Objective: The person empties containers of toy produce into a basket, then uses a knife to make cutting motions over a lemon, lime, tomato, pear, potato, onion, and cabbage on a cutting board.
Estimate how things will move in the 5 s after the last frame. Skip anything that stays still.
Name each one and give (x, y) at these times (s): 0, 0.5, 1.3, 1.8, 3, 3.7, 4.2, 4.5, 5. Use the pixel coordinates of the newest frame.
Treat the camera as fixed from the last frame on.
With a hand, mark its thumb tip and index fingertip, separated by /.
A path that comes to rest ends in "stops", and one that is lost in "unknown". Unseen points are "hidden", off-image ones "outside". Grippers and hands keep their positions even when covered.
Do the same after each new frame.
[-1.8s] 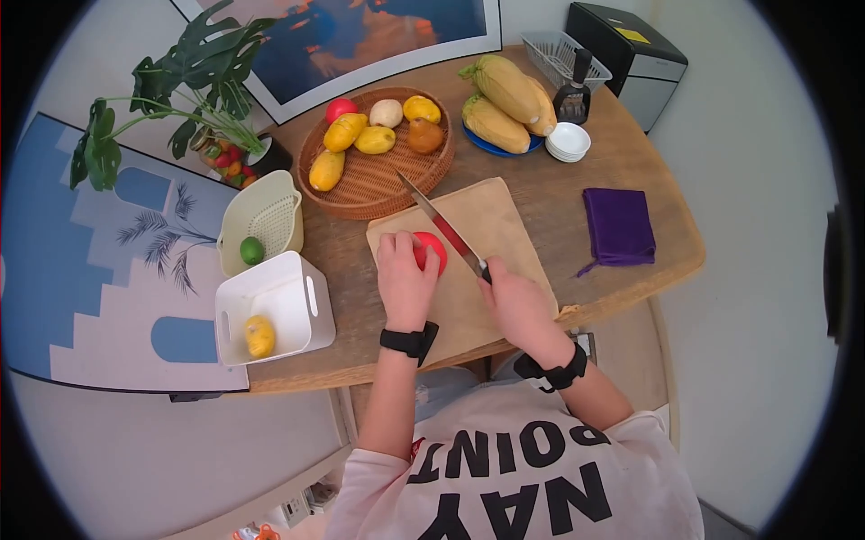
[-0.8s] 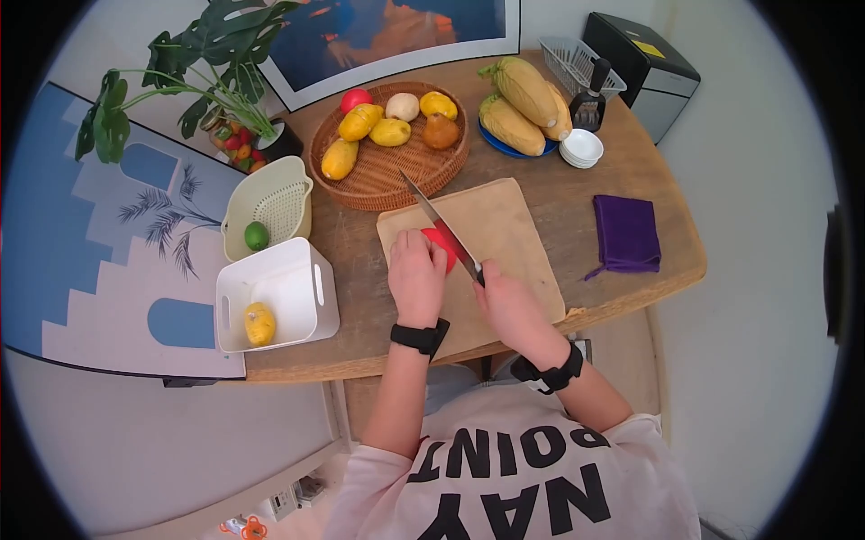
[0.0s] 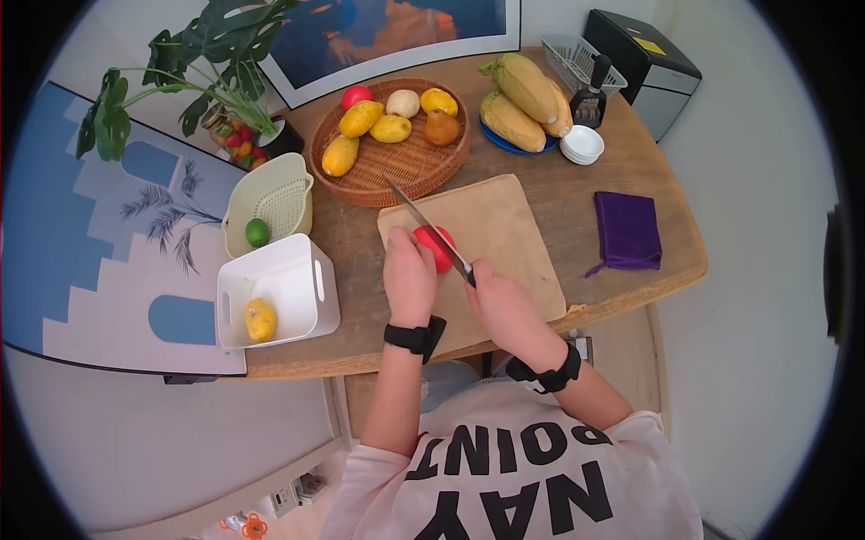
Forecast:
black-handled kitchen knife: (437, 236) (426, 235) (465, 217) (481, 243) (446, 234) (449, 228) (481, 241) stops
red toy tomato: (432, 248) (433, 247) (438, 239) (446, 242) (442, 245) (436, 246) (423, 228) (265, 194) (277, 226)
left hand: (419, 246)/(410, 241) (410, 250)/(402, 244) (449, 252)/(422, 227) (456, 256)/(446, 223) (433, 245)/(426, 240) (439, 252)/(419, 238) (436, 243)/(409, 199) (288, 197)/(247, 179) (389, 144)/(374, 109)
right hand: (468, 287)/(480, 277) (460, 288)/(473, 283) (493, 274)/(506, 268) (503, 284)/(514, 280) (478, 282)/(488, 279) (482, 282)/(494, 275) (505, 278)/(515, 271) stops

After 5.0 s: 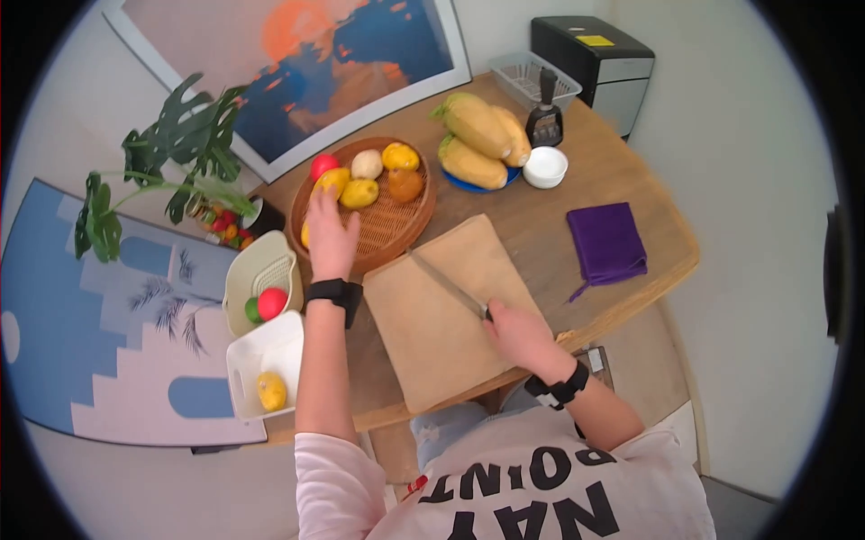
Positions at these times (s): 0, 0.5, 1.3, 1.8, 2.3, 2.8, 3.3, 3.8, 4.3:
black-handled kitchen knife: (457, 290) (461, 284) (455, 289) (457, 293) (453, 290) (462, 309) (462, 309) (459, 292) (449, 284)
brown toy pear: (404, 185) (412, 186) (418, 299) (429, 314) (428, 314) (421, 307) (428, 315) (425, 316) (424, 322)
left hand: (353, 216)/(332, 185) (409, 202)/(405, 173) (438, 311)/(405, 286) (450, 328)/(417, 302) (447, 327)/(415, 301) (445, 327)/(417, 301) (444, 328)/(415, 301) (439, 333)/(409, 301) (431, 331)/(415, 305)
right hand: (486, 325)/(497, 317) (488, 322)/(497, 318) (484, 323)/(495, 315) (484, 321)/(493, 311) (493, 317)/(493, 300) (446, 371)/(427, 356) outside (500, 326)/(494, 297) (488, 331)/(492, 312)

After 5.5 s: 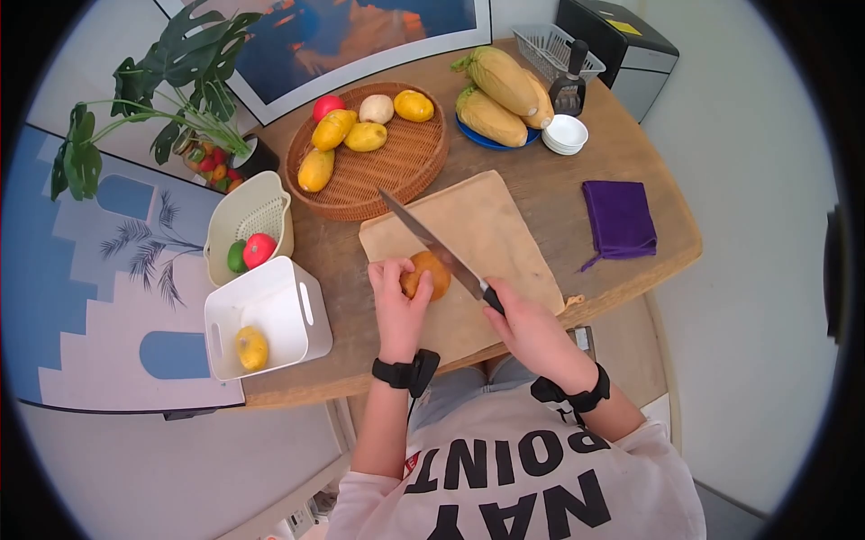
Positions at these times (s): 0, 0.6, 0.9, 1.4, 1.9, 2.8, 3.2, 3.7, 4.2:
black-handled kitchen knife: (447, 256) (436, 252) (428, 264) (417, 267) (408, 279) (461, 245) (457, 236) (443, 253) (433, 259)
left hand: (423, 275)/(410, 270) (421, 282)/(408, 277) (418, 287)/(405, 282) (415, 293)/(399, 291) (411, 299)/(393, 298) (434, 280)/(420, 272) (433, 272)/(416, 261) (425, 277)/(412, 272) (424, 280)/(416, 274)
right hand: (488, 312)/(490, 286) (482, 311)/(480, 279) (477, 318)/(473, 289) (471, 324)/(466, 293) (467, 327)/(460, 298) (499, 300)/(502, 276) (490, 299)/(495, 273) (485, 308)/(487, 281) (481, 313)/(481, 288)

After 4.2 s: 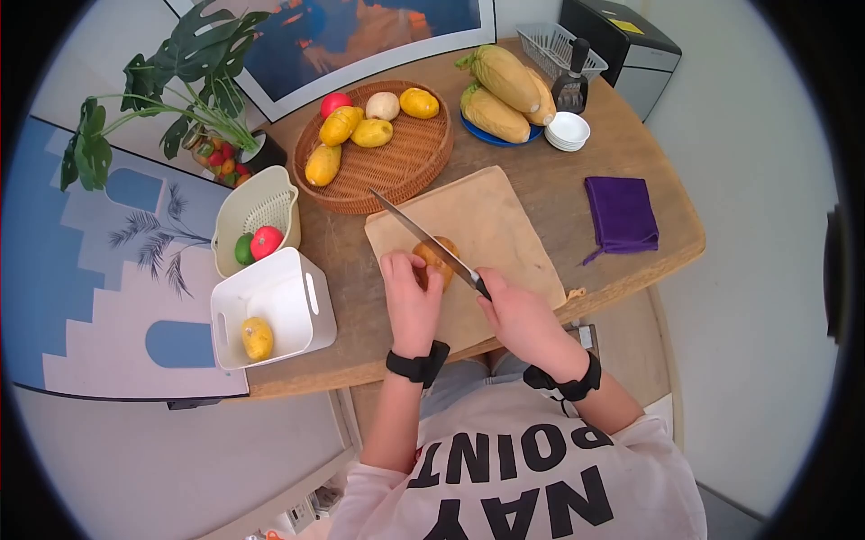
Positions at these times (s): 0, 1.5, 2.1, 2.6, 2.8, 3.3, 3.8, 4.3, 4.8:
black-handled kitchen knife: (437, 248) (475, 235) (473, 236) (461, 245) (461, 230) (451, 238) (445, 241) (436, 246) (476, 237)
brown toy pear: (435, 261) (436, 252) (433, 249) (427, 249) stops
left hand: (428, 270)/(419, 264) (436, 273)/(431, 235) (441, 253)/(416, 237) (433, 251)/(411, 235) (424, 252)/(407, 235) (420, 246)/(401, 239) (415, 249)/(407, 246) (411, 252)/(402, 249) (435, 260)/(419, 227)
right hand: (483, 302)/(484, 278) (509, 288)/(512, 263) (501, 291)/(505, 264) (493, 291)/(495, 265) (491, 289)/(493, 265) (482, 291)/(483, 265) (480, 292)/(480, 266) (475, 297)/(472, 272) (506, 290)/(510, 266)

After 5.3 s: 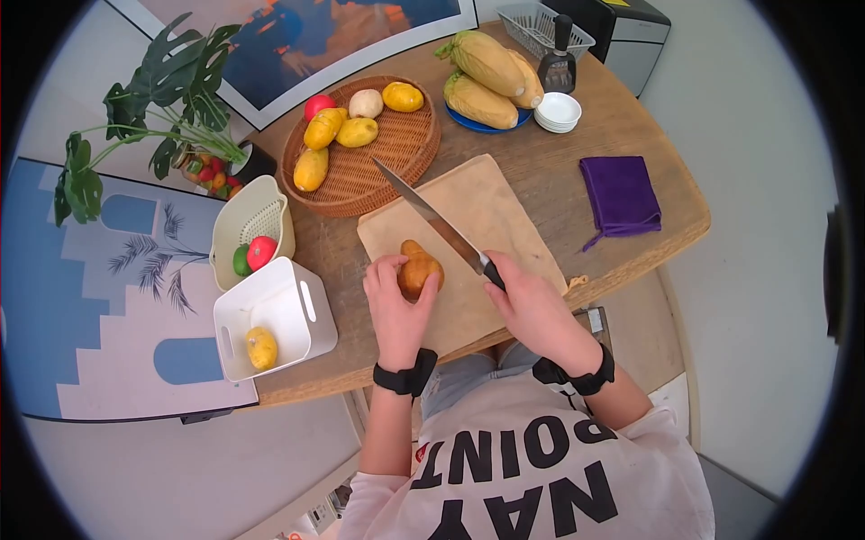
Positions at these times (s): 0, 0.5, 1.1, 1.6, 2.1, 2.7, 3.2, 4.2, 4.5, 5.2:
black-handled kitchen knife: (445, 228) (445, 241) (431, 244) (422, 245) (419, 251) (464, 227) (467, 229) (469, 226) (475, 233) (455, 233)
brown toy pear: (419, 270) (422, 259) (422, 260) (421, 262) (428, 259) (446, 256) (242, 223) (251, 225) stops
yellow toy potato: (323, 128) (323, 128) (323, 128) (323, 128) (323, 128) (323, 128) (323, 128) (345, 116) (418, 167) (431, 264)
left hand: (432, 278)/(404, 263) (430, 263)/(402, 256) (431, 266)/(400, 262) (428, 268)/(400, 264) (431, 268)/(398, 266) (451, 274)/(423, 248) (252, 222)/(218, 214) (355, 131)/(338, 97) (427, 194)/(407, 137) (438, 268)/(423, 259)
right hand: (490, 287)/(491, 260) (485, 292)/(486, 269) (478, 295)/(476, 272) (475, 298)/(474, 276) (474, 296)/(468, 270) (507, 271)/(507, 252) (507, 271)/(511, 256) (507, 271)/(511, 255) (505, 268)/(509, 253) (496, 285)/(500, 264)

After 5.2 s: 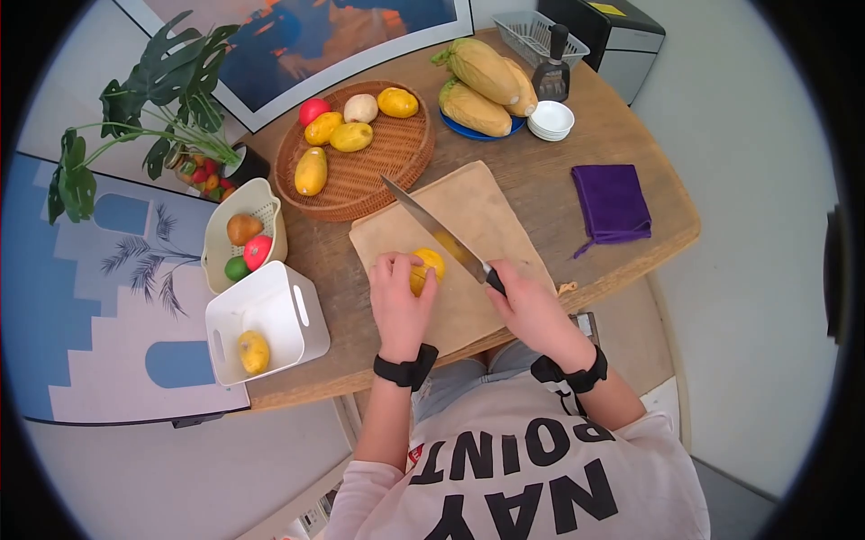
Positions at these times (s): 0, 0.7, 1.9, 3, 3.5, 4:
black-handled kitchen knife: (449, 240) (438, 256) (421, 261) (407, 282) (452, 242) (453, 240)
left hand: (431, 274)/(417, 265) (425, 283)/(412, 275) (412, 298)/(400, 287) (414, 305)/(390, 298) (434, 286)/(408, 251) (429, 289)/(412, 243)
right hand: (488, 292)/(492, 271) (481, 299)/(485, 282) (469, 307)/(474, 290) (461, 319)/(461, 302) (489, 279)/(494, 266) (489, 281)/(496, 268)

